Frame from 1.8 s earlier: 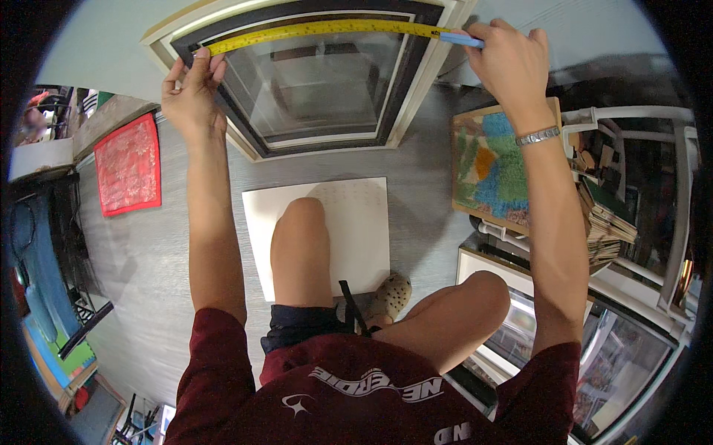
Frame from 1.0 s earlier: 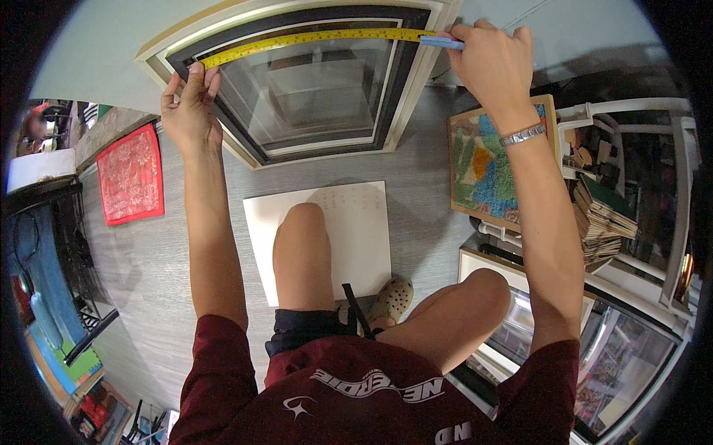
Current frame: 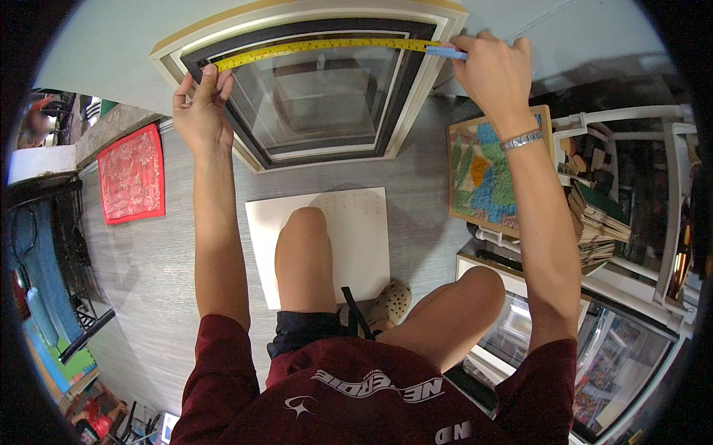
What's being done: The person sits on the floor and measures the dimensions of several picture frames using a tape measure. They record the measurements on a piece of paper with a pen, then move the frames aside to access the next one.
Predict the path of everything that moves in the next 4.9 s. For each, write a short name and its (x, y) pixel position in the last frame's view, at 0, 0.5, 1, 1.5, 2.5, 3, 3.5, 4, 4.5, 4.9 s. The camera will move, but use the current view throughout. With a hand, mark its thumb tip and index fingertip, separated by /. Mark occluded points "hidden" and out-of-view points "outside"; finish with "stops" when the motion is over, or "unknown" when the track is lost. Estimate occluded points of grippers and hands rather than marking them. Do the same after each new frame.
yellow tape measure: (330, 43) (329, 43) (329, 43) (324, 45) (350, 85) (256, 62) (251, 97) (247, 102) (248, 98) (255, 92)
light blue pen: (448, 52) (447, 53) (448, 54) (449, 54) outside outside (207, 49) (213, 43) (213, 44) (219, 42)
left hand: (210, 71)/(192, 75) (211, 70)/(192, 76) (212, 72)/(193, 75) (214, 70)/(193, 76) (295, 175)/(295, 173) (296, 161)/(296, 160) stops
right hand: (457, 51)/(458, 44) (456, 49)/(460, 49) (452, 46)/(459, 50) (453, 47)/(459, 47) outside unknown

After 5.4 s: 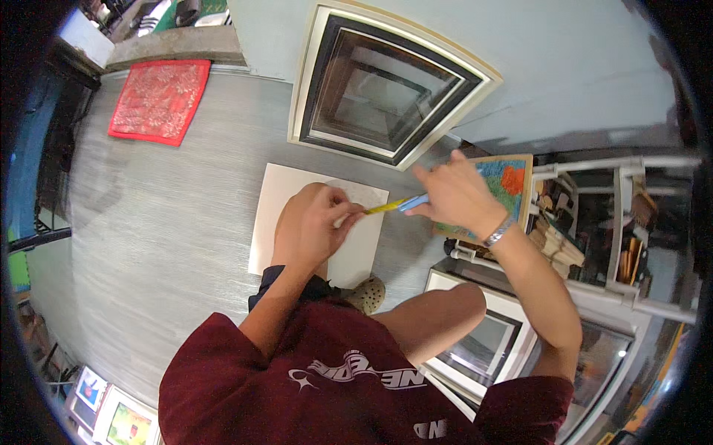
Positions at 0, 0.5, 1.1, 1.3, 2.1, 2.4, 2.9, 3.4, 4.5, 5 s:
yellow tape measure: (390, 207) (420, 274) (394, 307) stops
light blue pen: (414, 202) (408, 273) (425, 309) (469, 308) (440, 237) (435, 239) (439, 239) (441, 238) (446, 244) (456, 244)
large white sheet of paper: (351, 239) (317, 231) (334, 223) (402, 198) (452, 165) (444, 166) (439, 165) (434, 164) (434, 171) (437, 174)
left hand: (357, 210)/(357, 205) (337, 199)/(336, 165) (339, 196)/(346, 182) (354, 174)/(360, 154) (345, 183)/(394, 177) (340, 183)/(392, 176) (343, 184)/(393, 180) stops
right hand: (416, 212)/(429, 179) (404, 272)/(417, 270) (426, 293)/(424, 289) (480, 310)/(472, 290) (394, 212)/(393, 217) (392, 212)/(391, 219) (398, 212)/(394, 219) (404, 210)/(397, 214) (415, 212)/(407, 217) (423, 216)/(416, 214)

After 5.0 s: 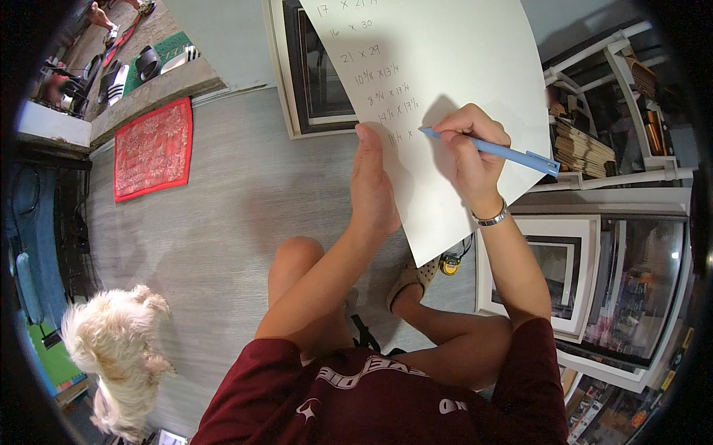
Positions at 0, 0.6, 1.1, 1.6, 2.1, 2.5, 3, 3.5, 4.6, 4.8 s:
yellow tape measure: (449, 265) (449, 265) (449, 265) (449, 265) (449, 265) (449, 265) (449, 265) (449, 265) (420, 234) (424, 232)
light blue pen: (494, 149) (492, 151) (492, 149) (496, 151) (499, 150) (489, 153) (532, 140) (503, 255) (416, 247) (420, 243)
large white sheet of paper: (446, 91) (443, 93) (438, 91) (440, 93) (439, 93) (437, 93) (435, 92) (396, 147) (319, 195) (322, 193)
left hand: (360, 125)/(404, 112) (357, 126)/(403, 113) (351, 128)/(399, 113) (352, 131)/(401, 115) (350, 131)/(399, 117) (346, 131)/(395, 115) (346, 118)/(377, 103) (360, 143)/(346, 144) (316, 161)/(301, 160) (318, 149)/(307, 141)
right hand: (450, 133)/(442, 134) (449, 130)/(442, 134) (450, 125)/(442, 128) (456, 130)/(447, 134) (456, 130)/(449, 132) (444, 128)/(437, 133) (519, 116)/(503, 110) (507, 241)/(504, 237) (411, 242)/(424, 221) (413, 238)/(428, 219)

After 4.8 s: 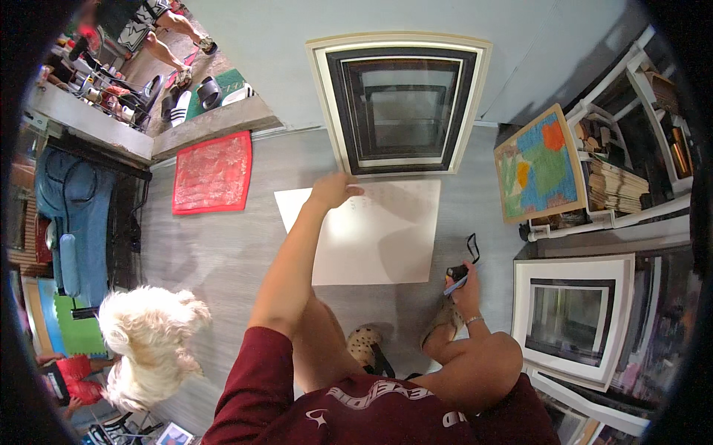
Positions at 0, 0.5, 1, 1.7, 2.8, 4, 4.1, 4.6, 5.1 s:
yellow tape measure: (457, 274) (409, 269) (405, 264) stops
light blue pen: (456, 285) (411, 268) (404, 241) (466, 165) (423, 65) (527, 136) (569, 184) (598, 333) (590, 352)
black picture frame with glass: (401, 109) (401, 109) (401, 109) (401, 109) (390, 107) (522, 162) (557, 194) (569, 287) (559, 310)
left hand: (363, 191)/(354, 183) (348, 177)/(341, 163) (353, 266)/(342, 238) (364, 248)/(351, 219) (382, 262)/(372, 233) (399, 252)/(394, 223) (407, 253)/(405, 224) (436, 260)/(435, 232) (429, 251)/(426, 224)
right hand: (449, 280)/(465, 262) (406, 279)/(407, 258) (403, 240)/(411, 228) (463, 144)/(463, 141) (415, 60)/(415, 46) (521, 133)/(525, 118) (559, 172)/(569, 154) (598, 320)/(612, 311) (593, 341)/(603, 336)

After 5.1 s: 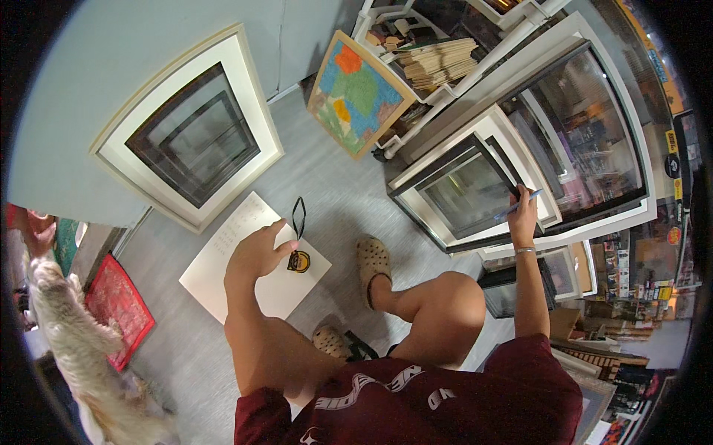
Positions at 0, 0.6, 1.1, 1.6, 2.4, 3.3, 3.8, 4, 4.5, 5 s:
yellow tape measure: (299, 261) (299, 261) (299, 261) (298, 264) (278, 200) (184, 157) (195, 81) (188, 80) (190, 76) (197, 76)
light blue pen: (518, 205) (525, 189) (481, 177) (303, 257) (297, 199) (345, 74) (324, 32) (305, 34) (287, 30) (304, 25)
left hand: (299, 243)/(282, 221) (295, 240)/(278, 220) (297, 242)/(280, 225) (264, 264)/(244, 249) (265, 187)/(275, 185) (107, 240)/(103, 242) (118, 151)/(105, 170) (115, 159)/(107, 175) (103, 171)/(102, 169) (117, 174)/(106, 190)
right hand: (514, 194)/(520, 185) (519, 182)/(525, 175) (479, 171)/(475, 155) (310, 261)/(288, 253) (285, 231)/(268, 179) (330, 75)/(326, 71) (308, 27)/(321, 28) (291, 24)/(298, 21) (272, 25)/(284, 22) (289, 19)/(296, 15)

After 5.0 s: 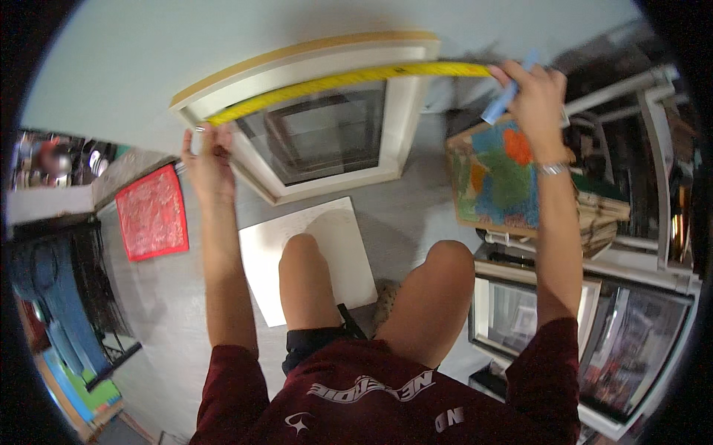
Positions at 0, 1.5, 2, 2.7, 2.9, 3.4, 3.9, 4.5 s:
yellow tape measure: (356, 77) (210, 146) (212, 157) (219, 162) (219, 165) (216, 163) (225, 184) (327, 96)
light blue pen: (507, 92) (199, 85) (199, 91) (213, 83) (214, 81) (204, 93) (251, 86) (508, 118)
left hand: (207, 127)/(189, 130) (294, 197)/(293, 194) (293, 198)/(293, 194) (293, 197)/(294, 192) (294, 196)/(294, 193) (293, 196)/(295, 191) (285, 215)/(285, 210) (208, 116)/(192, 122)
right hand: (496, 73)/(505, 71) (186, 78)/(194, 66) (188, 90)/(196, 80) (196, 74)/(191, 75) (198, 72)/(194, 73) (189, 89)/(193, 84) (251, 83)/(242, 81) (495, 94)/(499, 93)

